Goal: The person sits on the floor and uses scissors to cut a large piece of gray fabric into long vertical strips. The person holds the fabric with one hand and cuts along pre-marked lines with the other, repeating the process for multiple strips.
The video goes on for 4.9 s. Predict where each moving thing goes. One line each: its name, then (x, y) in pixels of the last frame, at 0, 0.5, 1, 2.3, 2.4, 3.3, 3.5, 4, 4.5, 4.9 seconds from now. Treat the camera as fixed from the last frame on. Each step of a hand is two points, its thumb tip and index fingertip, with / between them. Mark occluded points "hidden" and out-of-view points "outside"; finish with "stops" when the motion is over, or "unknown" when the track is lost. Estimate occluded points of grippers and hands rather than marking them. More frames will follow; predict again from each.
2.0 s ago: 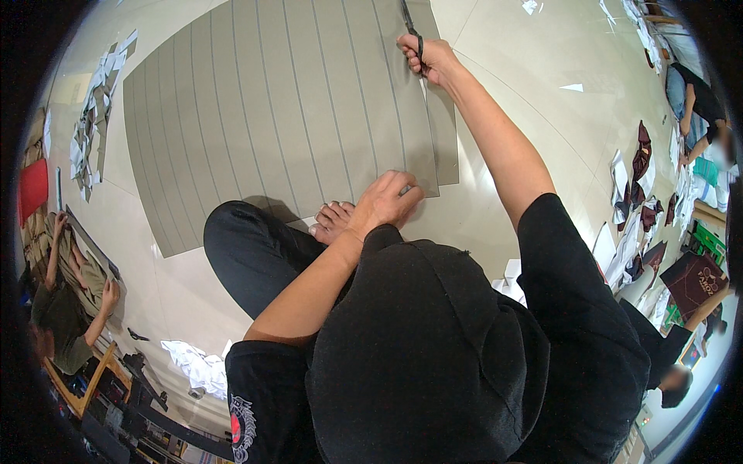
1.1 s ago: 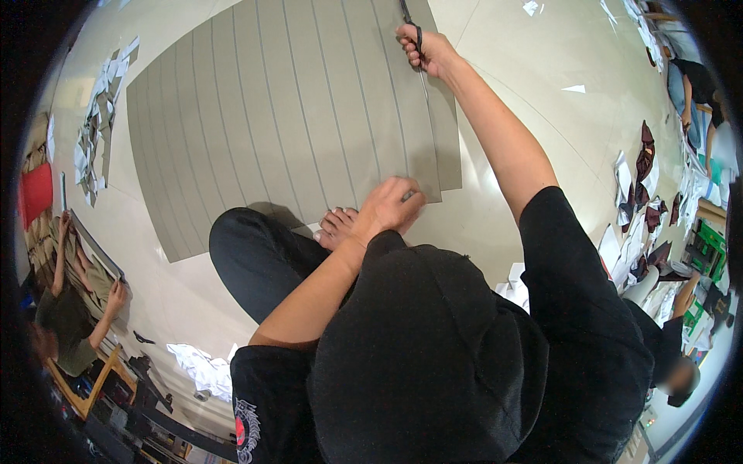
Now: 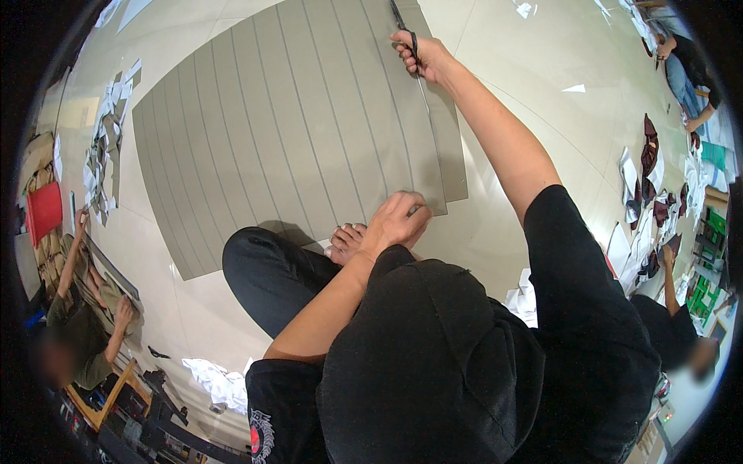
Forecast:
right hand: (391, 37)/(402, 48) (389, 35)/(399, 44) (388, 39)/(401, 45) (386, 32)/(397, 37) (387, 32)/(398, 38) (386, 19)/(399, 27) (385, 20)/(398, 27) (388, 18)/(396, 27) (390, 13)/(396, 20) (390, 14)/(399, 20)

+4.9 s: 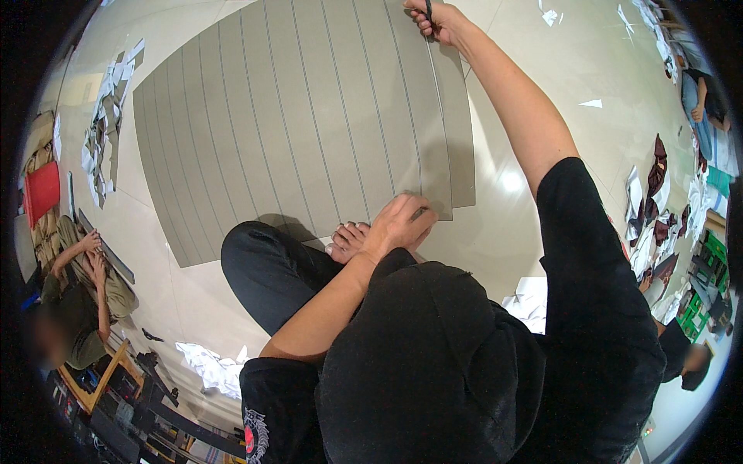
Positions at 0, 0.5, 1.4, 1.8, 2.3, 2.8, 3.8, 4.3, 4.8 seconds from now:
black scissors: (428, 14) (429, 12) (455, 28) (464, 128) (481, 134) (468, 164) outside outside (379, 100)
large gray lined fabric sheet: (294, 121) (294, 121) (290, 121) (287, 122) (255, 136) (255, 136) (233, 121) (219, 90) (213, 87)
gray fabric strip: (454, 100) (454, 100) (454, 100) (452, 113) (309, 179) hidden hidden hidden hidden
left hand: (426, 224)/(431, 218) (428, 225)/(431, 217) (430, 224)/(433, 214) (440, 201)/(436, 170) (251, 196)/(244, 176) (171, 143)/(139, 126) (172, 136)/(149, 139) (162, 100)/(142, 104) (193, 189)/(169, 189)
right hand: (406, 4)/(415, 11) (406, 1)/(417, 10) (445, 48)/(461, 48) (454, 156)/(456, 157) (473, 165)/(477, 160) (466, 190)/(471, 188) (326, 8)/outside outside (381, 116)/(398, 91)

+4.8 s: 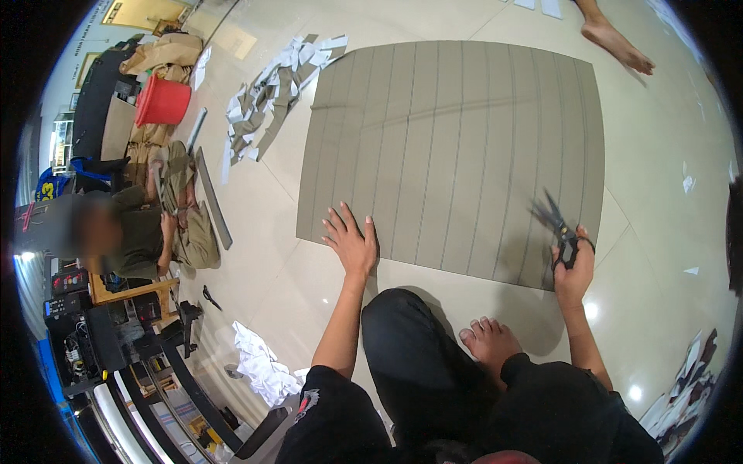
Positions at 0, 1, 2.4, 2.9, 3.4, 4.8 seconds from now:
black scissors: (563, 232) (576, 308) (550, 333) (551, 331) (548, 327) (546, 322)
large gray lined fabric sheet: (450, 153) (489, 178) (480, 180) (510, 200) (509, 204) (504, 207)
left hand: (367, 219)/(340, 204) (516, 276)/(511, 276) (545, 273)/(540, 283) (550, 282)/(546, 289) stops
right hand: (559, 246)/(579, 231) (562, 321)/(558, 328) (545, 355)/(536, 359) (544, 350)/(531, 358) (538, 336)/(533, 347) (535, 337)/(532, 346)

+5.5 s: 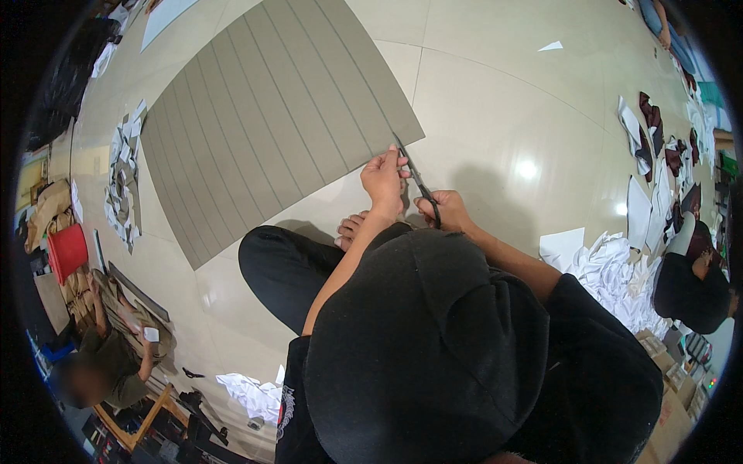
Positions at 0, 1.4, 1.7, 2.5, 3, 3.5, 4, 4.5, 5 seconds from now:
black scissors: (419, 182) (409, 161) (409, 162) (409, 159) (404, 148) (405, 149) (405, 150) (400, 141) (396, 133)
right hand: (417, 201)/(424, 212) (410, 184)/(419, 196) (410, 184)/(419, 196) (409, 181)/(418, 193) (404, 169)/(411, 181) (402, 169)/(413, 181) (402, 171)/(412, 182) (399, 160)/(410, 174) (394, 150)/(405, 167)

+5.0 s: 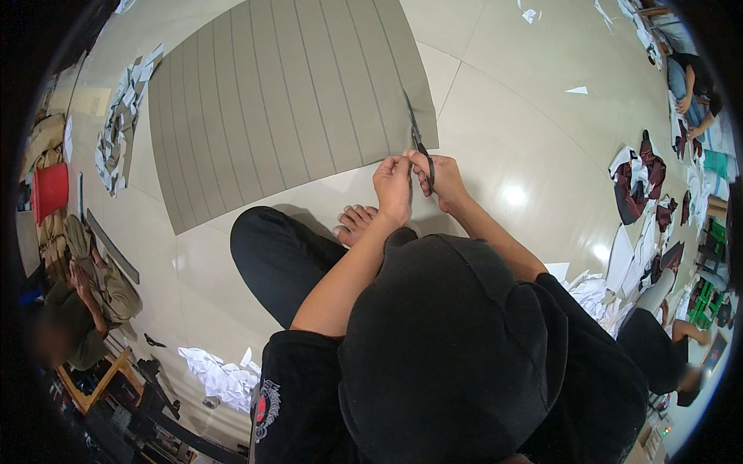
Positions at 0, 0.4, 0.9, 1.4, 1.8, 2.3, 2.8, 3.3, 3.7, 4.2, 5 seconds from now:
black scissors: (417, 137) (418, 139) (417, 135) (415, 126) (415, 126) (415, 128) (415, 122) (411, 112) (411, 113) (411, 108) (409, 104)
right hand: (412, 153)/(418, 171) (411, 155)/(419, 173) (411, 149)/(418, 169) (410, 139)/(415, 157) (409, 138)/(415, 157) (409, 141)/(413, 158) (409, 135)/(416, 152) (404, 125)/(414, 143) (404, 128)/(414, 144) (402, 120)/(412, 137) (400, 116)/(409, 131)

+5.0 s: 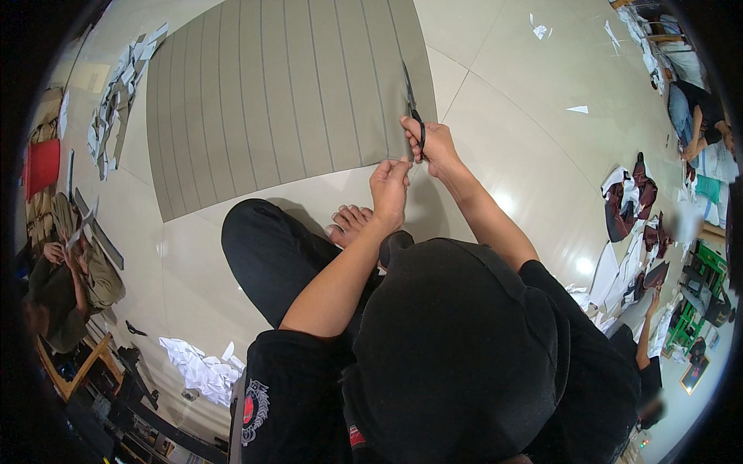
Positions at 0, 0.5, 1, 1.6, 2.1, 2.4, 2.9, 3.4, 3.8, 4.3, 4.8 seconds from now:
black scissors: (413, 108) (413, 101) (411, 96) (410, 92) (408, 84) (409, 86) (407, 79) (405, 75) (406, 76) (404, 64) (403, 63)
right hand: (403, 119)/(411, 135) (403, 111)/(412, 128) (401, 108)/(410, 124) (400, 105)/(407, 121) (397, 94)/(406, 110) (397, 96)/(406, 110) (396, 88)/(405, 104) (394, 84)/(402, 98) (395, 86)/(403, 98) (394, 76)/(403, 88) (392, 76)/(401, 87)

